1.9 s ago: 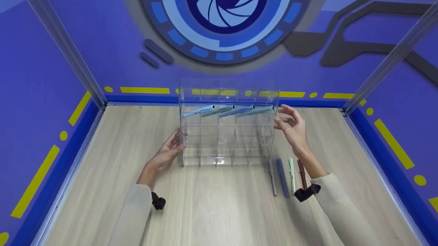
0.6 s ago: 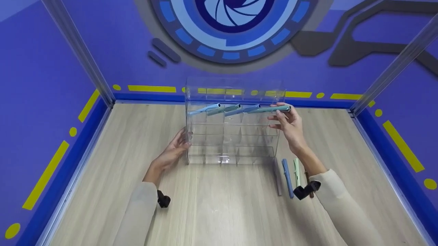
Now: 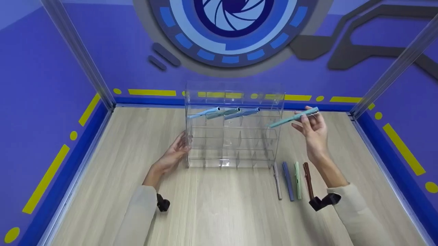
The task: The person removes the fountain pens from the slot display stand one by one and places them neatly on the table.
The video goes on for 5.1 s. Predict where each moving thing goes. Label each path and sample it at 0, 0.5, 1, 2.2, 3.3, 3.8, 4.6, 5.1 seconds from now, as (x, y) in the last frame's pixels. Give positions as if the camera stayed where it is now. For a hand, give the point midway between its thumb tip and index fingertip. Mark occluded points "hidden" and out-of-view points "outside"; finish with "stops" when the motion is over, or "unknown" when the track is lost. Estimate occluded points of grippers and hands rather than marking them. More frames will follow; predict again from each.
teal fountain pen: (293, 118) (307, 130) (312, 143) (316, 166) (317, 178) (314, 173) stops
right hand: (306, 114) (317, 123) (317, 135) (320, 160) (318, 173) (313, 153) (273, 126) (260, 113)

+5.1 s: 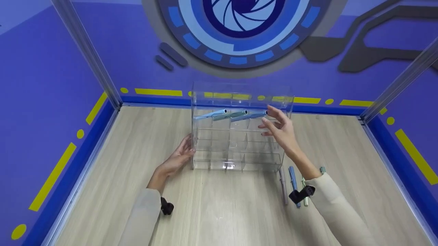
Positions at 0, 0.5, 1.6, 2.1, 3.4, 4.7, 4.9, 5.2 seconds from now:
blue fountain pen: (248, 117) (248, 117) (272, 118) (289, 126) (319, 159) (339, 187) stops
right hand: (267, 116) (256, 117) (279, 119) (295, 120) (317, 152) (336, 178) stops

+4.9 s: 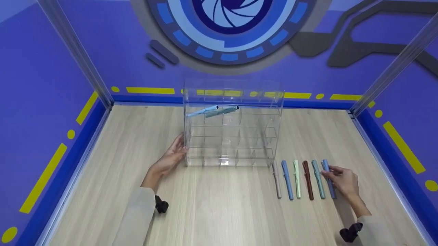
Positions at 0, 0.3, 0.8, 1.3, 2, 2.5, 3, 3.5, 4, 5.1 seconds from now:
teal fountain pen: (222, 111) (222, 111) (222, 111) (222, 111) (222, 111) (222, 111) (223, 112) (235, 111) (258, 112) (296, 133)
right hand: (327, 171) (327, 171) (333, 164) (311, 146) (272, 126) (246, 115) (230, 112) (246, 111) (270, 111) (305, 123)

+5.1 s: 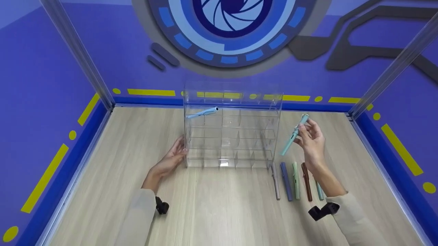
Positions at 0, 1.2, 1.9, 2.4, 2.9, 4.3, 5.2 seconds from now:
teal fountain pen: (295, 135) (336, 163) (342, 178) (339, 181) stops
right hand: (303, 125) (338, 153) (338, 168) (338, 172) (338, 171) (258, 133) (213, 112)

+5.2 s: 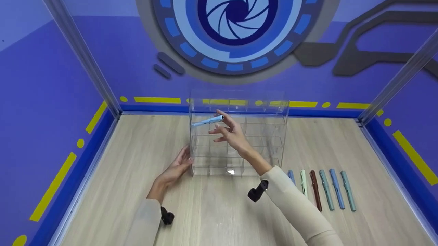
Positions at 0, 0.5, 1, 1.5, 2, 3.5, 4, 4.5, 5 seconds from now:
light blue fountain pen: (208, 121) (210, 121) (219, 118) (234, 123) (255, 130) (309, 153) (325, 158) (344, 163) (357, 173)
right hand: (219, 120) (217, 121) (229, 119) (243, 123) (263, 127) (313, 145) (329, 152) (348, 157) (356, 168)

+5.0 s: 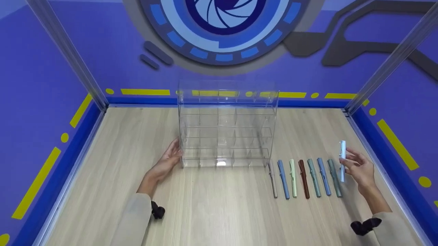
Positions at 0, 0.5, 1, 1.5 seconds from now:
light blue fountain pen: (343, 161) (349, 171) (350, 177) (352, 178)
right hand: (343, 156) (349, 166) (351, 173) (352, 174)

